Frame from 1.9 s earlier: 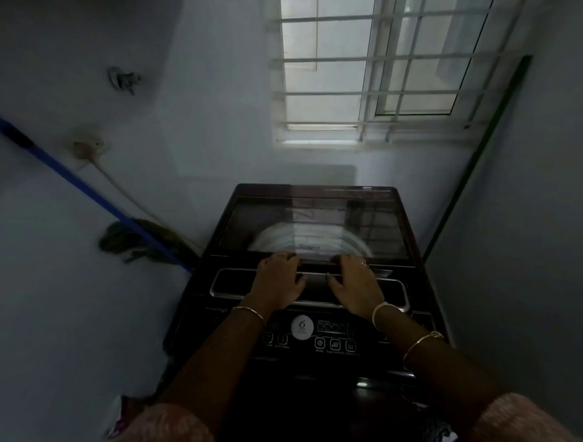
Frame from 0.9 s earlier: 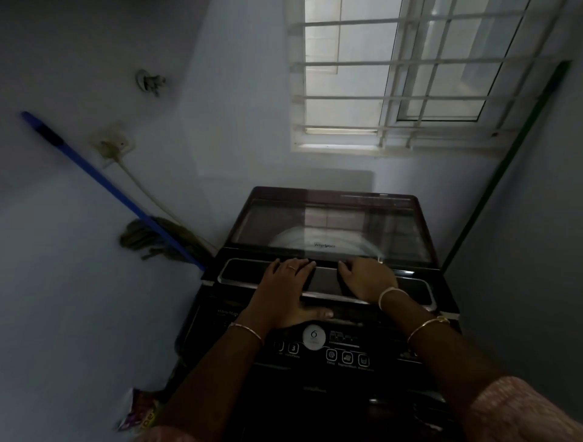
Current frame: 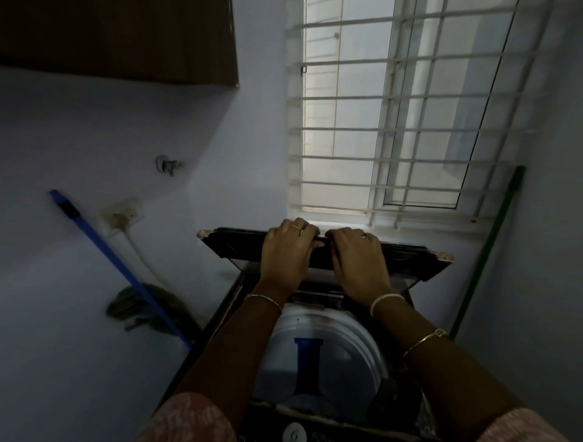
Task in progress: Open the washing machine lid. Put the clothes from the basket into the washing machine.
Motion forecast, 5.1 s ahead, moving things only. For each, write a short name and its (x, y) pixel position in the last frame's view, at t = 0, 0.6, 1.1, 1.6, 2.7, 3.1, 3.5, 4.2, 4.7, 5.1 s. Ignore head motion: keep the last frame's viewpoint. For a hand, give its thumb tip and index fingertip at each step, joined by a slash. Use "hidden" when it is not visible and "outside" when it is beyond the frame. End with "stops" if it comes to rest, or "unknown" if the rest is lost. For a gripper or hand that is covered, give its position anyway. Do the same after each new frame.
washing machine glass lid: (323, 264) (325, 231) (325, 225) (324, 226) (317, 229) stops
left hand: (317, 240)/(311, 236) (317, 196)/(323, 176) (324, 196)/(326, 168) (327, 196)/(327, 170) (334, 222)/(325, 195) (374, 293)/(368, 261) outside/(463, 401) outside outside outside
right hand: (334, 249)/(329, 236) (332, 214)/(340, 177) (329, 197)/(340, 167) (328, 197)/(340, 166) (332, 222)/(343, 197) (379, 306)/(391, 278) outside/(495, 434) outside outside outside

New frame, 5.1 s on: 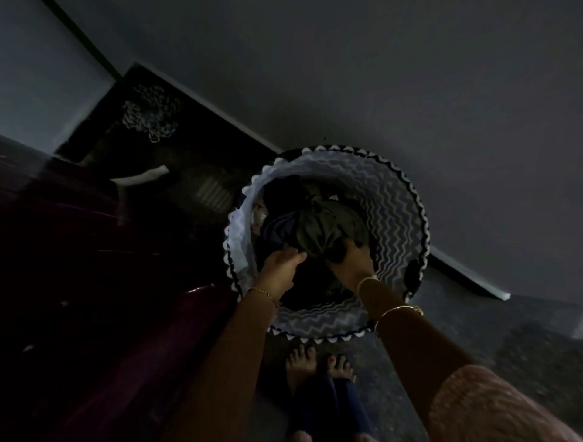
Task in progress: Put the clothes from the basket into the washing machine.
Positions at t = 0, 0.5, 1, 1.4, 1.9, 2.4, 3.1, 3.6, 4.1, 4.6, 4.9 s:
olive green garment: (323, 235) (333, 278) (365, 244) (404, 232) hidden hidden hidden hidden outside outside hidden
left hand: (305, 254)/(302, 253) (322, 238)/(347, 259) (303, 197)/(355, 226) unknown
right hand: (328, 259)/(341, 243) (344, 259)/(318, 265) (509, 157)/(421, 165) unknown

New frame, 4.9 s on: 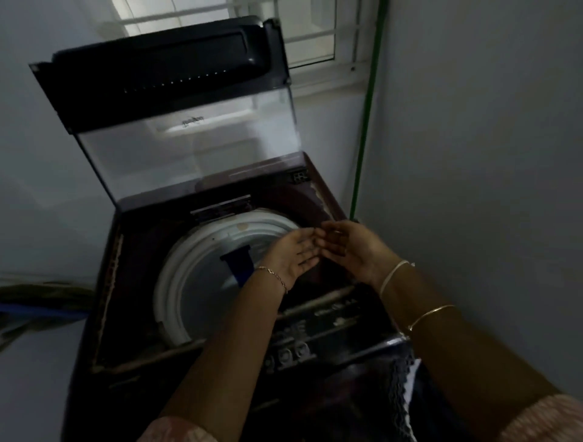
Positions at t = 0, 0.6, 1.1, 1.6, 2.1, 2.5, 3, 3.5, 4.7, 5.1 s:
blue striped shirt: outside outside outside outside (486, 407) (485, 408) (514, 420) outside outside outside
left hand: (309, 230)/(321, 234) (502, 327)/(505, 327) (486, 396)/(484, 399) (463, 408)/(450, 397) (449, 402)/(441, 399) (445, 410)/(447, 406) (450, 402)/(448, 416) (511, 375)/(546, 418) outside outside
right hand: (331, 226)/(320, 227) (542, 336)/(530, 336) (544, 425)/(528, 421) (488, 429)/(485, 430) (461, 427)/(449, 412) (465, 418)/(460, 410) (478, 414)/(495, 418) outside outside outside

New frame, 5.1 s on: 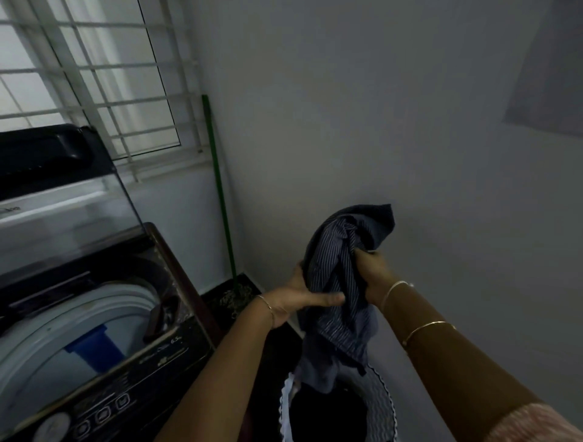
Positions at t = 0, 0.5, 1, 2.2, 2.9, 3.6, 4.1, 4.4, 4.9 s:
blue striped shirt: (339, 283) (333, 291) (314, 245) (304, 237) (234, 240) (44, 312) (37, 371) (45, 396) hidden
left hand: (345, 301)/(318, 259) (342, 308)/(316, 230) (312, 225)/(285, 219) (283, 225)/(289, 234) (219, 228)/(215, 247) outside/(48, 305) (21, 352)/(38, 357) (50, 326)/(65, 338) (174, 263)/(184, 265)
right hand: (346, 247)/(339, 248) (336, 254)/(330, 266) (332, 267)/(341, 252) (333, 234)/(315, 242) (273, 226)/(248, 237) (86, 290)/(83, 302) (61, 347)/(63, 356) (81, 316)/(80, 324) (201, 258)/(190, 261)

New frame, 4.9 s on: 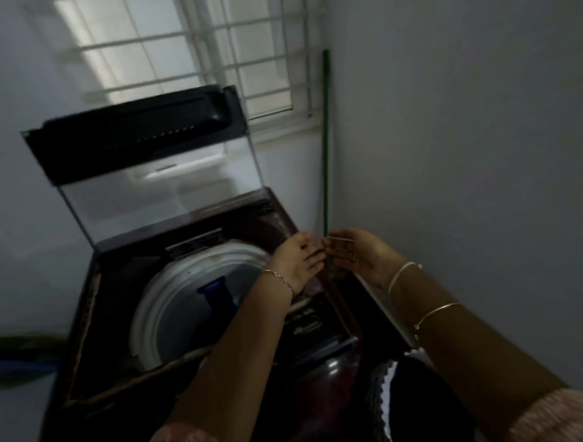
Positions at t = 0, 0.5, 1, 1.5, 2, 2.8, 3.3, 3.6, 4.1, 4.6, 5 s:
dark navy pants: (435, 416) (435, 416) (435, 416) (435, 416) (434, 413) (469, 408) (512, 404) (531, 412) (534, 374) (525, 356) (544, 375)
left hand: (312, 235)/(322, 238) (475, 321)/(486, 329) (441, 383)/(441, 387) (418, 405)/(416, 402) (424, 398)/(410, 385) (468, 385)/(469, 380) (471, 394)/(458, 375) (506, 406)/(485, 366) (508, 384)/(486, 371) (487, 295)/(485, 303) (529, 271)/(529, 276)
right hand: (338, 233)/(328, 234) (530, 337)/(525, 339) (504, 414)/(486, 409) (446, 419)/(438, 420) (447, 430)/(441, 431) (459, 398)/(459, 392) (536, 367)/(523, 368) (548, 362)/(531, 361) outside/(563, 270) (556, 343)/(545, 340) (510, 381)/(514, 343)

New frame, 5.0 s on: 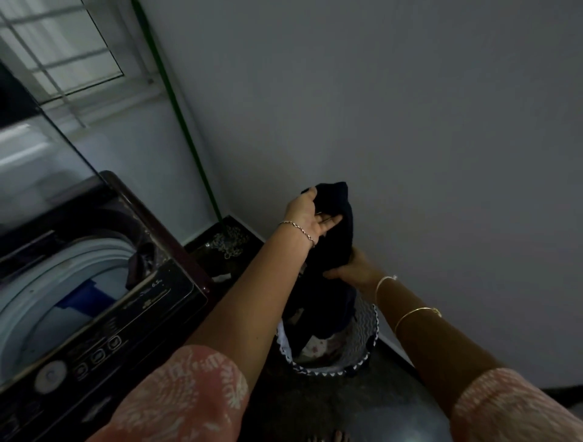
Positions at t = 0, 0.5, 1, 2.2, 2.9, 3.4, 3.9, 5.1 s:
dark navy pants: (328, 264) (328, 244) (327, 250) (318, 215) (306, 211) (318, 204) (308, 157) (293, 165)
left hand: (318, 191)/(324, 195) (294, 171)/(299, 172) (321, 267)/(316, 254) (312, 95)/(326, 93) (301, 116)/(294, 140) (331, 116)/(314, 104) (305, 35)/(310, 55) (290, 188)/(226, 149)
right hand: (324, 278)/(330, 250) (344, 231)/(341, 237) (339, 178)/(335, 179) (304, 227)/(341, 212) (347, 111)/(335, 108) (318, 90)/(308, 87) (287, 188)/(332, 99) (317, 97)/(310, 92)

